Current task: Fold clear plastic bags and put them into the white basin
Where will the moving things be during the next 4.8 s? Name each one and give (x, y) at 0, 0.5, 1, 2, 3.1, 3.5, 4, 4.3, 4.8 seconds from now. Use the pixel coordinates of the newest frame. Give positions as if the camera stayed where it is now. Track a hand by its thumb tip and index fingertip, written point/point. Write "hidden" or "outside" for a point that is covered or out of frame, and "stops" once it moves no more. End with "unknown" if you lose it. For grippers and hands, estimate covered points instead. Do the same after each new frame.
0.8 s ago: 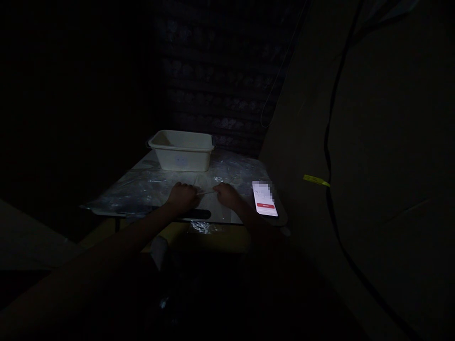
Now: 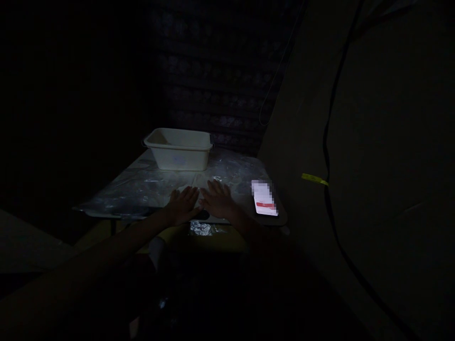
clear plastic bag: (201, 204) (203, 205) (203, 204) (198, 201) (208, 203) (210, 205) stops
right hand: (200, 201)/(202, 189) (211, 197)/(214, 187) (212, 200)/(214, 189) (211, 200)/(212, 189) (230, 221)/(224, 208) (234, 208)/(225, 206) (236, 206)/(226, 202) (232, 195)/(224, 189) (242, 207)/(231, 199)

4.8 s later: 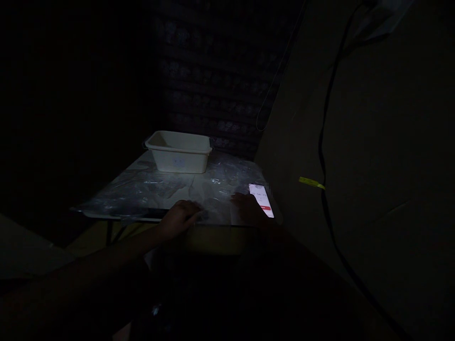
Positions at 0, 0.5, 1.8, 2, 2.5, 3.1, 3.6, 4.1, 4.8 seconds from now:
left hand: (202, 216)/(206, 215) (203, 217)/(205, 217) (194, 209)/(197, 208) (193, 207)/(197, 206) (194, 207)/(196, 207) (195, 206)/(194, 206) (194, 202)/(192, 198) (195, 205)/(195, 198) (206, 204)/(208, 196)
right hand: (241, 209)/(229, 201) (231, 200)/(221, 189) (232, 212)/(224, 212) (232, 208)/(229, 216) (232, 203)/(230, 209) (230, 205)/(233, 212) (230, 205)/(230, 201) (230, 203)/(232, 198) (232, 199)/(225, 192)

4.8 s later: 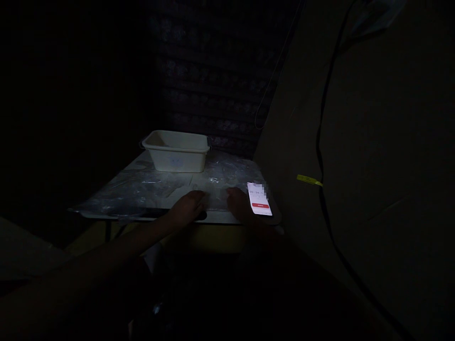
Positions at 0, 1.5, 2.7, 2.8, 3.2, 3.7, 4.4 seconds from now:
clear plastic bag: (215, 200) (214, 199) (205, 195) (205, 196) stops
left hand: (204, 203)/(206, 195) (209, 213)/(208, 217) (196, 197)/(197, 196) (193, 198)/(196, 195) (193, 198)/(196, 198) (196, 199)/(199, 198) (193, 199)/(198, 195)
right hand: (229, 197)/(223, 190) (227, 186)/(224, 184) (223, 191)/(218, 194) (225, 189)/(218, 194) (222, 199)/(220, 197) stops

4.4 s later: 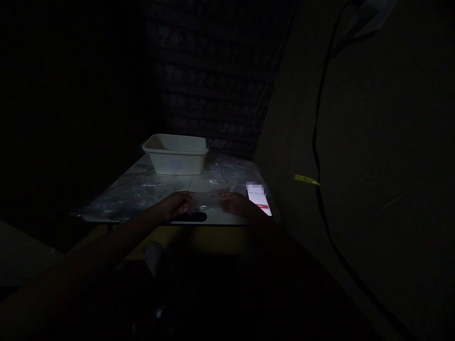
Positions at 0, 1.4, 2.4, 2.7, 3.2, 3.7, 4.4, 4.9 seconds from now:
clear plastic bag: (207, 201) (203, 208) (207, 206) (203, 208) (212, 208) (209, 212) (206, 206) (205, 202)
left hand: (193, 201)/(198, 197) (205, 227)/(206, 204) (207, 222)/(202, 204) (193, 226)/(198, 214) (201, 216)/(200, 218) (204, 219)/(199, 224) (200, 211)/(201, 217) (200, 209)/(200, 214)
right hand: (222, 199)/(219, 196) (196, 214)/(201, 200) (213, 213)/(212, 204) (214, 221)/(207, 210) (224, 211)/(222, 215) (219, 211)/(217, 218) (217, 207)/(216, 225) (210, 203)/(211, 203)

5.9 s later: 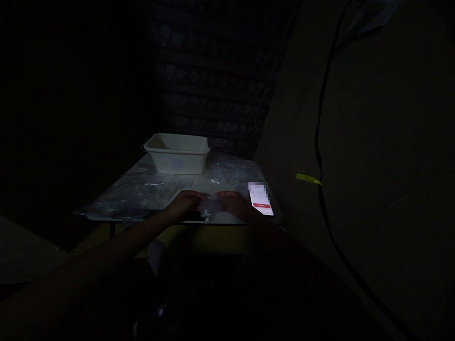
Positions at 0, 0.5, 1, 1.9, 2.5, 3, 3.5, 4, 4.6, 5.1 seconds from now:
clear plastic bag: (210, 206) (209, 209) (208, 208) (206, 206) (212, 188) (212, 182) (194, 168) (193, 168) hidden hidden
left hand: (203, 201)/(205, 201) (212, 224)/(214, 198) (211, 233)/(212, 205) (204, 207)/(197, 215) (188, 163)/(188, 150) (178, 171)/(178, 170) (181, 182)/(181, 183) (178, 181)/(181, 180) (180, 172)/(180, 153) (184, 170)/(180, 151)
right hand: (220, 200)/(216, 196) (210, 205)/(207, 195) unknown

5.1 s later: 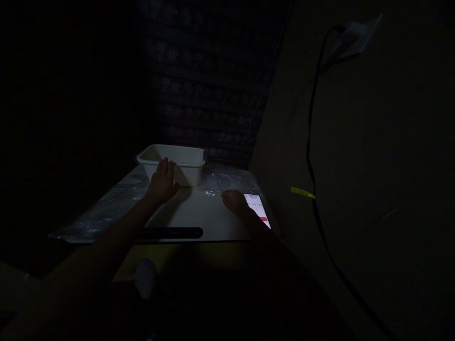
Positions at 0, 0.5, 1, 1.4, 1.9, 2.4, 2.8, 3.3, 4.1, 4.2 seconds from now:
clear plastic bag: (215, 190) (177, 195) (179, 192) (181, 192) (179, 194) (195, 194) (204, 200) (200, 202) (202, 200) (208, 202)
left hand: (177, 183)/(174, 163) (157, 194)/(160, 191) (169, 189)/(172, 186) (169, 191)/(172, 188) (166, 193)/(170, 190) (194, 195)/(194, 182) (197, 189)/(202, 187) (178, 180)/(181, 179) (181, 201)/(180, 198) (192, 211)/(196, 204)
right hand: (224, 198)/(220, 198) (184, 199)/(185, 199) (188, 196)/(187, 196) (193, 193)/(193, 194) (191, 193)/(190, 195) (198, 191)/(197, 192) (210, 195)/(207, 189) (219, 189)/(217, 191) (221, 190)/(219, 180) (228, 193)/(223, 192)

